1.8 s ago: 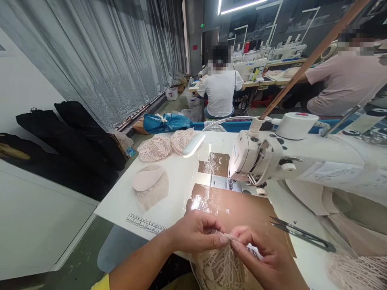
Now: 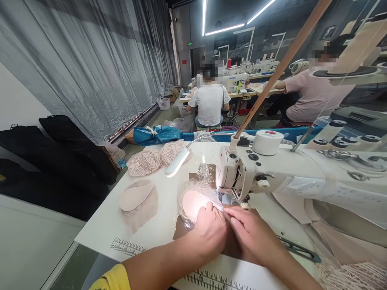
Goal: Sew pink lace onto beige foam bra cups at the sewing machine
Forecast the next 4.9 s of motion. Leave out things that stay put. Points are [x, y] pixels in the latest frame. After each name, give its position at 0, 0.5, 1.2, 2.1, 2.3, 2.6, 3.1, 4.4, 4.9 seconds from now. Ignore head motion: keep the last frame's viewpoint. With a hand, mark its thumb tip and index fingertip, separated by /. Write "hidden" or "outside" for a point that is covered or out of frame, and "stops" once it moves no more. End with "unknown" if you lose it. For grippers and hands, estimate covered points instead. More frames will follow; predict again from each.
beige foam bra cup with pink lace: [198, 205] [201, 210] [201, 199] [204, 241] [211, 243] [211, 241] [202, 224] [195, 216] [195, 215]
left hand: [220, 231]/[222, 228] [218, 213]/[222, 212] [214, 205]/[221, 197] [206, 221]/[213, 216] [214, 229]/[221, 222] [214, 223]/[220, 207] [205, 216]/[219, 204] [211, 233]/[222, 230] [211, 234]/[221, 228]
right hand: [233, 216]/[223, 218] [239, 221]/[221, 209] [239, 218]/[222, 206] [235, 218]/[224, 213] [235, 219]/[222, 209] [234, 218]/[222, 211] [234, 218]/[222, 215] [243, 254]/[220, 239] [245, 244]/[223, 231]

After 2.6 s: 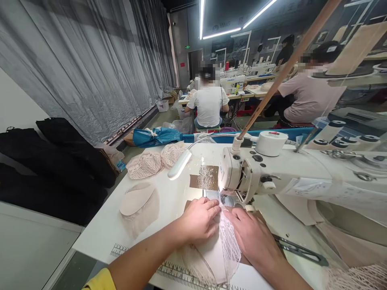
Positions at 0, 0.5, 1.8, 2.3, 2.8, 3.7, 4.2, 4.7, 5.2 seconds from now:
beige foam bra cup with pink lace: [214, 245] [205, 227] [197, 219] [197, 218] [199, 222] [200, 216] [198, 200] [197, 192] [196, 193]
left hand: [217, 226]/[223, 209] [207, 218]/[221, 207] [214, 236]/[226, 233] [214, 237]/[225, 231] [212, 222]/[222, 210] [209, 217]/[221, 204] [216, 213]/[222, 208] [213, 208]/[222, 204] [210, 204]/[218, 197]
right hand: [237, 220]/[224, 213] [237, 221]/[225, 217] [248, 258]/[224, 243] [249, 247]/[226, 234] [249, 249]/[227, 235] [245, 236]/[229, 234] [240, 226]/[223, 215] [240, 217]/[223, 204] [238, 216]/[224, 207]

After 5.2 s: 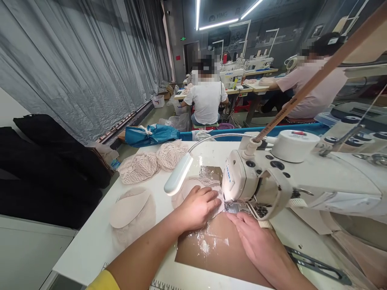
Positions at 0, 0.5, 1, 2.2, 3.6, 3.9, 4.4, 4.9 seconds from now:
beige foam bra cup with pink lace: [197, 199] [207, 239] [206, 238] [205, 213] [203, 206] [203, 207] [202, 205] [201, 203]
left hand: [213, 211]/[221, 204] [219, 226]/[213, 225] [221, 230]/[227, 217] [218, 223]/[227, 213] [221, 226]/[228, 217] [223, 225]/[225, 216] [225, 225]/[223, 223] [223, 225]/[224, 221]

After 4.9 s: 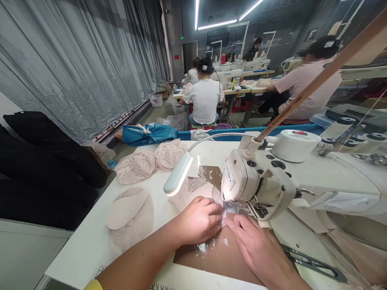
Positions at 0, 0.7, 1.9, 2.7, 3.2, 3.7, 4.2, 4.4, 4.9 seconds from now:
beige foam bra cup with pink lace: [200, 203] [195, 197] [188, 183] stops
beige foam bra cup with pink lace: [130, 217] [130, 217] [126, 225] [216, 265] [220, 265] [219, 257] [219, 254] [214, 246] [208, 237]
left hand: [222, 225]/[223, 221] [218, 213]/[222, 209] [129, 208]/[125, 207] [204, 242]/[198, 229] [220, 226]/[206, 212] [214, 216]/[219, 217] [220, 228]/[225, 214] [221, 223]/[226, 209] [216, 217]/[223, 208]

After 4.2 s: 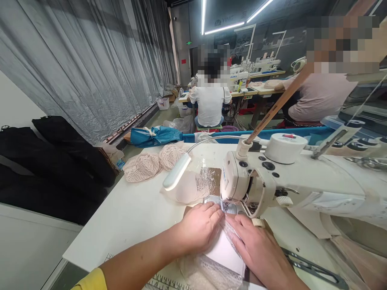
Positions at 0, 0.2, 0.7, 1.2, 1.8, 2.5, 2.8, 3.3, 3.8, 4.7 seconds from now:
beige foam bra cup with pink lace: [216, 251] [212, 243] [205, 234] [202, 231] [199, 226] [200, 223] [200, 222] [202, 218] [203, 214] [203, 209]
left hand: [218, 226]/[224, 214] [219, 222]/[225, 209] [214, 216]/[222, 208] [220, 228]/[222, 222] [216, 226]/[223, 218] [218, 228]/[228, 218] [216, 227]/[227, 215] [217, 222]/[226, 214] [217, 218]/[222, 209] [211, 220]/[205, 225]
right hand: [235, 229]/[225, 216] [235, 227]/[226, 215] [239, 222]/[229, 216] [241, 231]/[225, 223] [242, 225]/[228, 214] [239, 225]/[226, 216] [240, 224]/[227, 213] [239, 225]/[226, 216] [240, 225]/[226, 215] [240, 234]/[222, 225]

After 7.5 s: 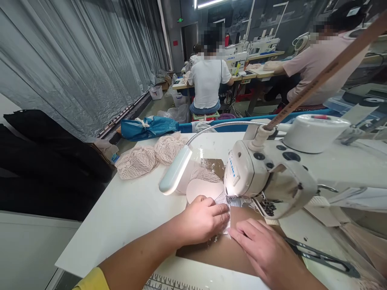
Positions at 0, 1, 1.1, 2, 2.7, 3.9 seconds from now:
beige foam bra cup with pink lace: [207, 201] [206, 194] [206, 193] [202, 201] [203, 214] [202, 204]
left hand: [226, 227]/[230, 217] [222, 216]/[229, 209] [223, 215]/[230, 209] [222, 220]/[213, 204] [231, 238]/[230, 217] [221, 220]/[227, 210]
right hand: [247, 240]/[228, 235] [253, 225]/[230, 213] [252, 222]/[230, 209] [250, 219]/[234, 206] [247, 230]/[230, 222] [249, 230]/[231, 219]

